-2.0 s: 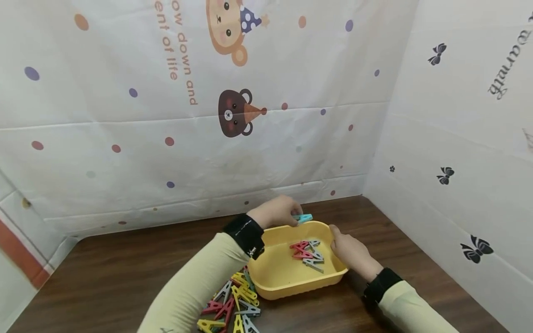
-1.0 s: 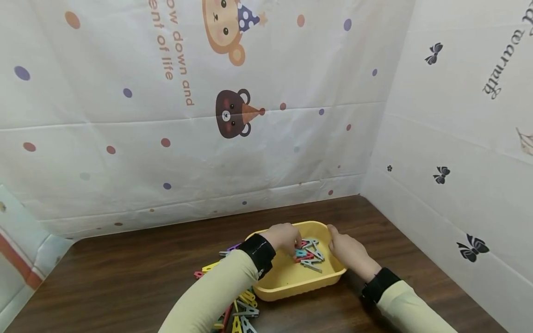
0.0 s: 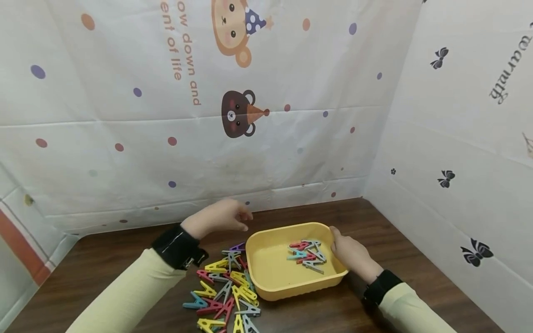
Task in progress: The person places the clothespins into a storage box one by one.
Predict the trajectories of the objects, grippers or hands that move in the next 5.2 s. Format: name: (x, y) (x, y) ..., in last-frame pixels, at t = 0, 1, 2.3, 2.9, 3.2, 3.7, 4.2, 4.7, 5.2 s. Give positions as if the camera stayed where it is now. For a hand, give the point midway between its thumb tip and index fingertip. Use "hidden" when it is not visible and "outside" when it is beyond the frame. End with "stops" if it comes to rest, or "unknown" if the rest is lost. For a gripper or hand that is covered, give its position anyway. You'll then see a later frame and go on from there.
yellow clothespin: (217, 269) (218, 263) (289, 204) (314, 239) (309, 255) (296, 262) (294, 275) stops
left hand: (251, 228) (221, 271) (292, 206) (318, 241) (312, 255) (308, 261) (292, 225) (238, 246) (232, 270)

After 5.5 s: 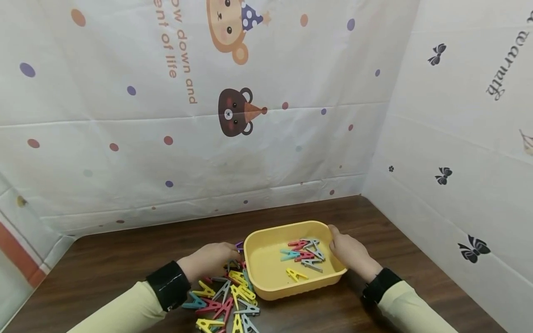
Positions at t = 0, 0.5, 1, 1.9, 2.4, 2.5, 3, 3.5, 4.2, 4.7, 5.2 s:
gray clothespin: (233, 263) (232, 258) (246, 213) (319, 245) (317, 261) (316, 262) (300, 267) stops
left hand: (234, 273) (230, 270) (253, 221) (323, 255) (320, 268) (319, 270) (308, 273) (296, 257) (240, 240) (208, 278) (210, 282)

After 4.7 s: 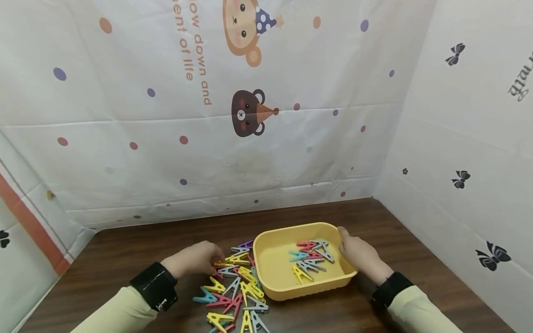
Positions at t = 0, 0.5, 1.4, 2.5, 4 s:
red clothespin: (216, 273) (218, 267) (214, 263) (318, 219) (291, 248)
left hand: (220, 274) (221, 277) (215, 270) (322, 224) (315, 221)

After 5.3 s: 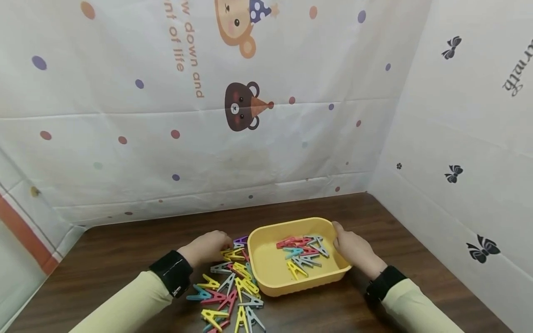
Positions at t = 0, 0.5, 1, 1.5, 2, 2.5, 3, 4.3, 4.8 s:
yellow clothespin: (227, 252) (225, 253) (227, 224) (294, 201) (315, 223) (298, 242) hidden (279, 248) (279, 248)
left hand: (228, 259) (224, 262) (230, 233) (298, 206) (318, 227) (297, 242) (290, 248) (225, 274) (230, 273)

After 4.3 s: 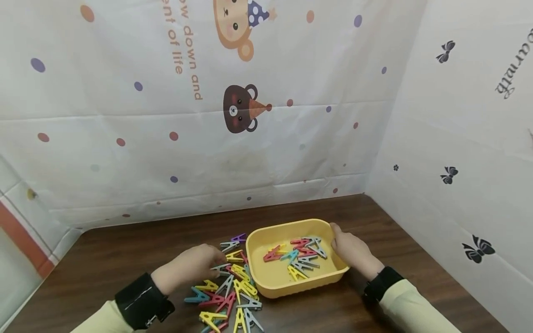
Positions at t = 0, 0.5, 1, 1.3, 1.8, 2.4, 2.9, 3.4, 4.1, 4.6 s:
gray clothespin: (222, 268) (226, 267) (231, 241) (234, 225) (300, 200) (309, 225) hidden hidden (284, 248) (284, 248)

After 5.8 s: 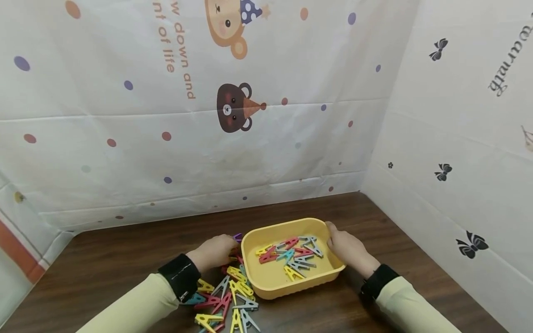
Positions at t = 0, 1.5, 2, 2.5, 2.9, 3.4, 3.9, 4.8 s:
yellow clothespin: (233, 257) (299, 238) (289, 248) (280, 257) (272, 265) stops
yellow clothespin: (204, 287) (204, 287) (204, 287) (204, 287) (204, 287) (204, 287) (208, 284) (298, 236)
left hand: (236, 260) (301, 248) (284, 259) unknown

